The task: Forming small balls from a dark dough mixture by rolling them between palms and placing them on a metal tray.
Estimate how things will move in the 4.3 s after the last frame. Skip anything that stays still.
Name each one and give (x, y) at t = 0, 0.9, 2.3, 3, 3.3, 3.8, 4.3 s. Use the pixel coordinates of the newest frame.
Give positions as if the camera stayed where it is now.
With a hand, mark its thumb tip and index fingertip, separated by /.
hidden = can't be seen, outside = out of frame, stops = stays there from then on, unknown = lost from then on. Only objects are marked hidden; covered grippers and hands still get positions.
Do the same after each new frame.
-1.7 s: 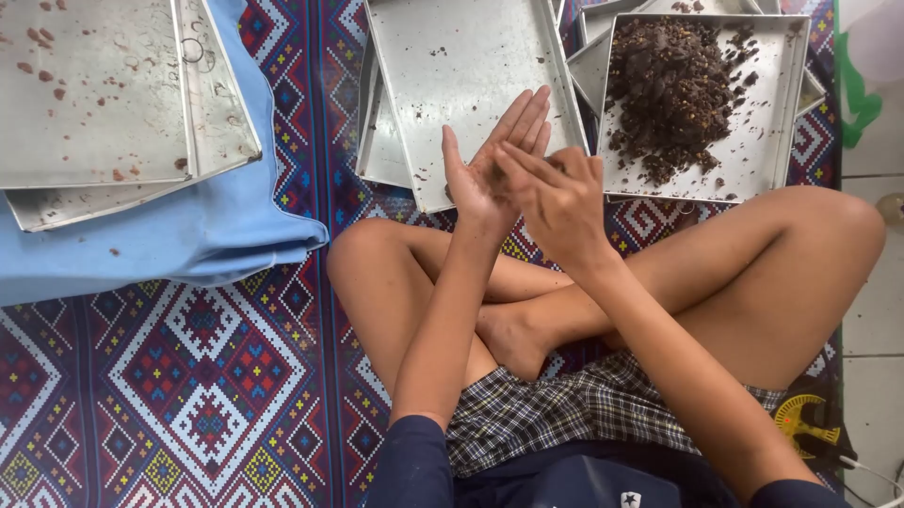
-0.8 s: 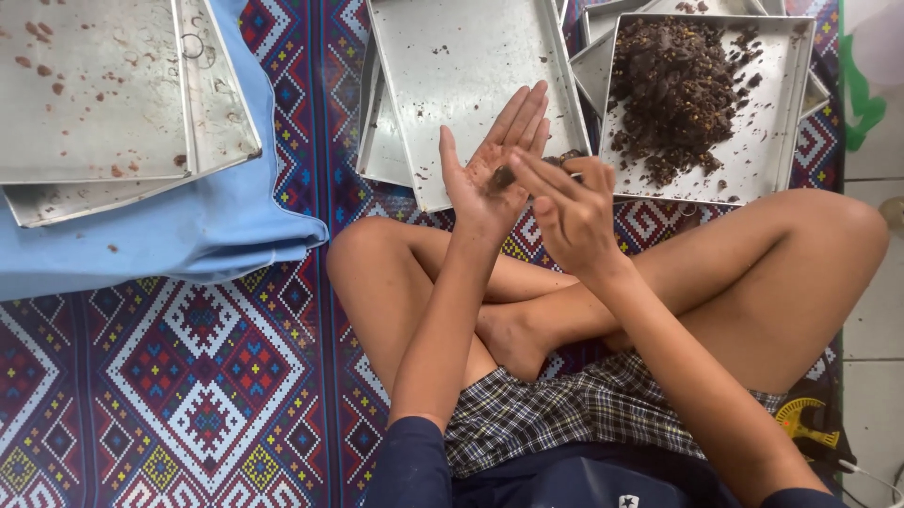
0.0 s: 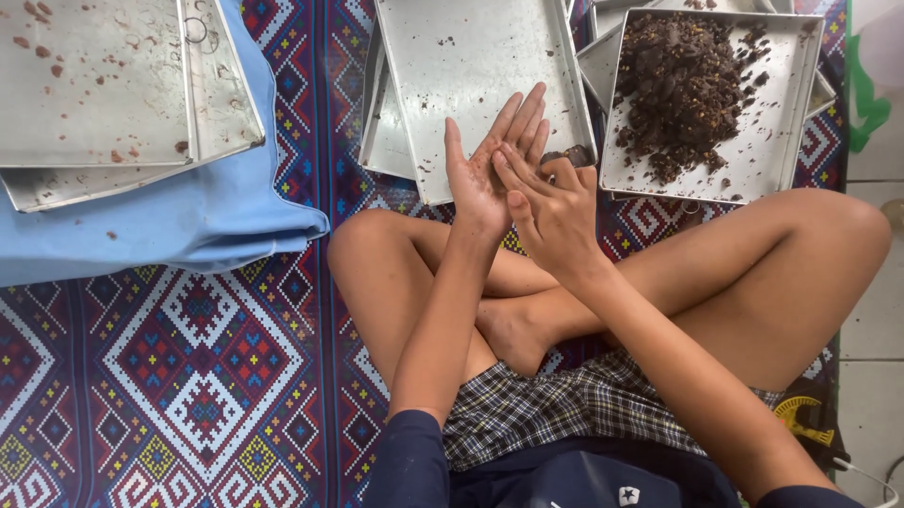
right hand: (509, 191)/(496, 155) (504, 210)/(504, 148) (502, 198)/(499, 150) (504, 192)/(497, 152) (494, 196)/(491, 153) (496, 202)/(490, 142) (510, 173)/(515, 149)

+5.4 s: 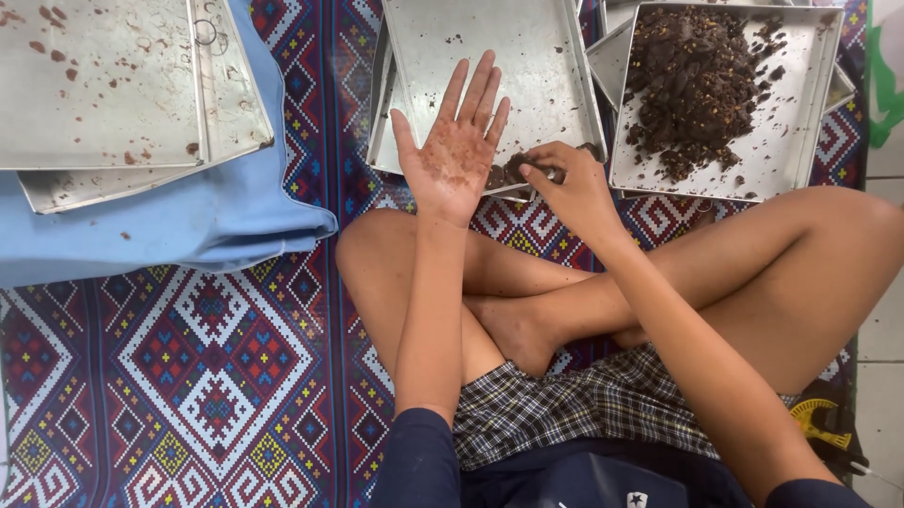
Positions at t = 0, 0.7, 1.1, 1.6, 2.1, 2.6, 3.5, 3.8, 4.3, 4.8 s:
dark chocolate dough ball: (520, 167) (483, 162) (482, 159) (461, 172) hidden hidden hidden (446, 188) stops
left hand: (392, 108)/(463, 61) (365, 110)/(434, 56) (363, 111)/(430, 54) (347, 117)/(411, 57) (341, 119)/(404, 55) (340, 116)/(403, 54) (486, 100)/(506, 73) (556, 132)/(558, 100) (526, 117)/(540, 90) (612, 174)/(616, 146)
right hand: (527, 171)/(531, 160) (489, 158)/(491, 156) (487, 156)/(486, 158) (461, 178)/(458, 164) (452, 176)/(457, 176) (469, 166)/(474, 155) (586, 143)/(568, 106) (599, 154)/(631, 75) (676, 122)/(633, 147) (717, 104)/(704, 189)

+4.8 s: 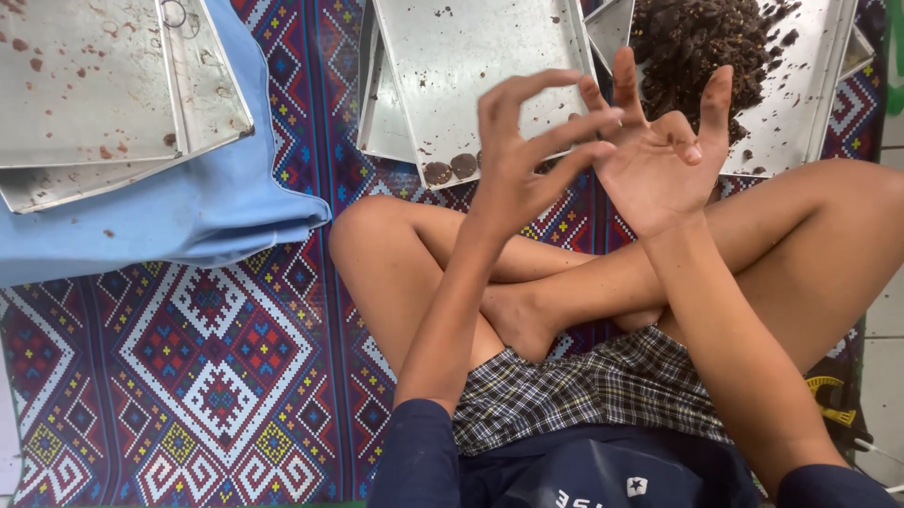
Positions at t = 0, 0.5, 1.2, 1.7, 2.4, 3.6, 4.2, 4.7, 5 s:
dark chocolate dough ball: hidden hidden hidden hidden hidden (680, 144) (735, 124) (611, 127) (545, 147)
left hand: (611, 152)/(615, 122) (631, 161)/(641, 141) (614, 148)/(618, 147) (570, 100)/(569, 97) (570, 108)/(551, 108) (522, 93)/(512, 69) (519, 88)/(517, 68) (523, 100)/(556, 83) (526, 101)/(574, 78)
right hand: (725, 73)/(710, 167) (699, 83)/(682, 178) (684, 93)/(661, 172) (829, 81)/(778, 56) (837, 74)/(768, 64) (674, 153)/(686, 133) (727, 129)/(731, 109) (607, 140)/(606, 113) (547, 162)/(542, 133)

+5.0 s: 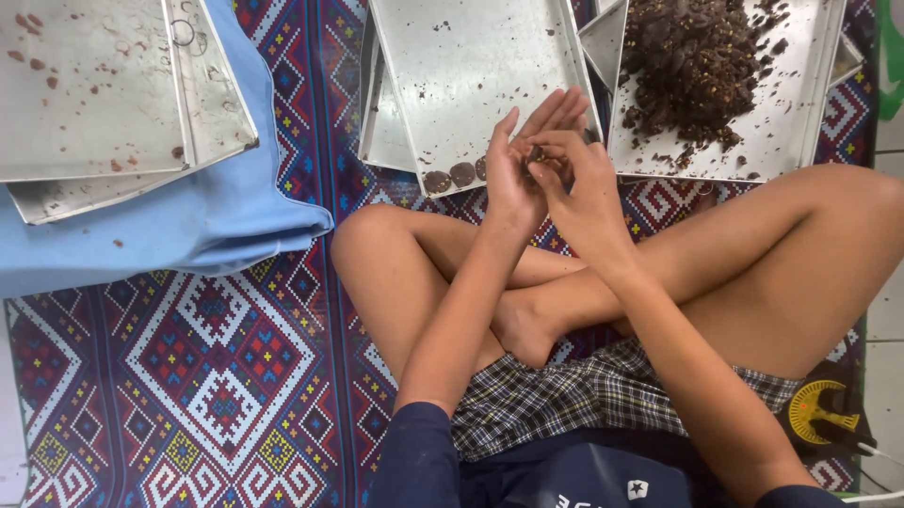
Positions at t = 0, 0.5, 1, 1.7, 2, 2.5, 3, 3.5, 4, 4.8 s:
dark chocolate dough ball: (535, 158) (525, 171) (520, 175) (519, 172) (511, 164) (521, 166) (518, 173) (518, 167) (513, 176) (523, 159)
left hand: (517, 113)/(563, 90) (508, 112)/(552, 93) (500, 108)/(550, 90) (497, 103)/(556, 90) (484, 102)/(544, 80) (483, 103)/(561, 85) (471, 108)/(543, 83) (475, 109)/(550, 84) (470, 108)/(547, 80) (464, 107)/(543, 78)
right hand: (538, 173)/(532, 144) (531, 171)/(524, 167) (522, 183)/(518, 161) (541, 171)/(516, 164) (516, 174)/(510, 147) (516, 181)/(510, 150) (536, 175)/(524, 164) (526, 172)/(513, 151) (532, 199)/(514, 174) (544, 162)/(529, 138)

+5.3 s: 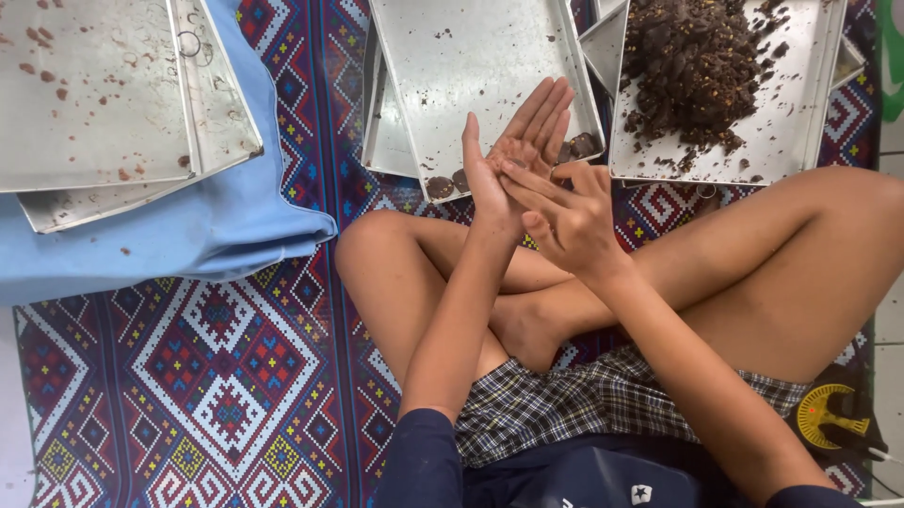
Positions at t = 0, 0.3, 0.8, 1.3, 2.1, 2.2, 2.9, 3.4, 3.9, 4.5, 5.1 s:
dark chocolate dough ball: (510, 176) (517, 176) (528, 161) (521, 174) (521, 161) (520, 164) (512, 171) (525, 164) (510, 170) (523, 170) (514, 178)
right hand: (522, 209)/(504, 180) (532, 194)/(517, 170) (545, 167)/(536, 137) (537, 176)/(524, 169) (538, 155)/(521, 138) (550, 168)/(529, 156) (526, 201)/(505, 175) (565, 160)/(535, 155) (527, 193)/(507, 168) (531, 179)/(518, 147) (528, 205)/(510, 182)

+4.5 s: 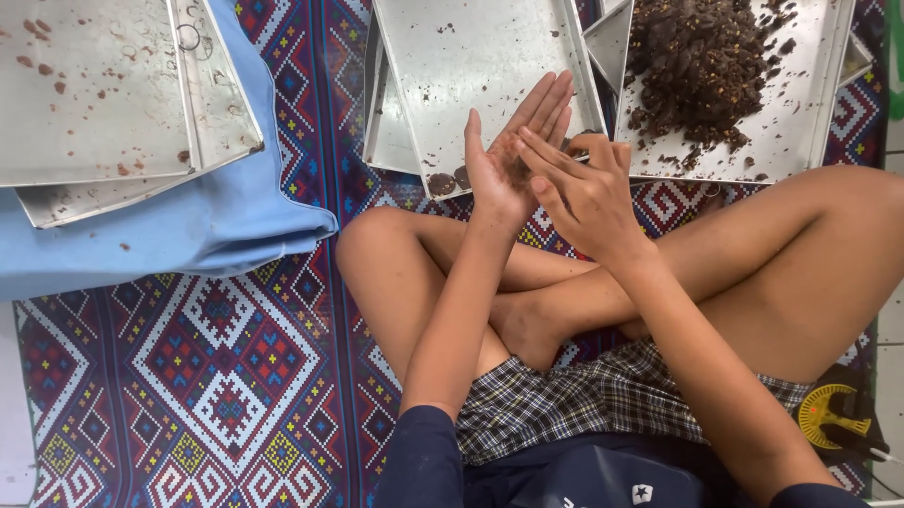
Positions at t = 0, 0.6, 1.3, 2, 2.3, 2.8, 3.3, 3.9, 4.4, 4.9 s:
left hand: (475, 106)/(549, 76) (471, 106)/(552, 78) (471, 106)/(548, 75) (466, 109)/(554, 76) (456, 115)/(535, 76) (448, 113)/(523, 78) (454, 111)/(530, 75) (454, 115)/(533, 87) stops
right hand: (531, 175)/(518, 144) (528, 202)/(510, 179) (545, 178)/(535, 156) (541, 185)/(524, 154) (532, 187)/(514, 161) (516, 182)/(503, 159) (515, 191)/(519, 143) (518, 197)/(520, 144) (520, 200)/(514, 150) (513, 197)/(514, 156)

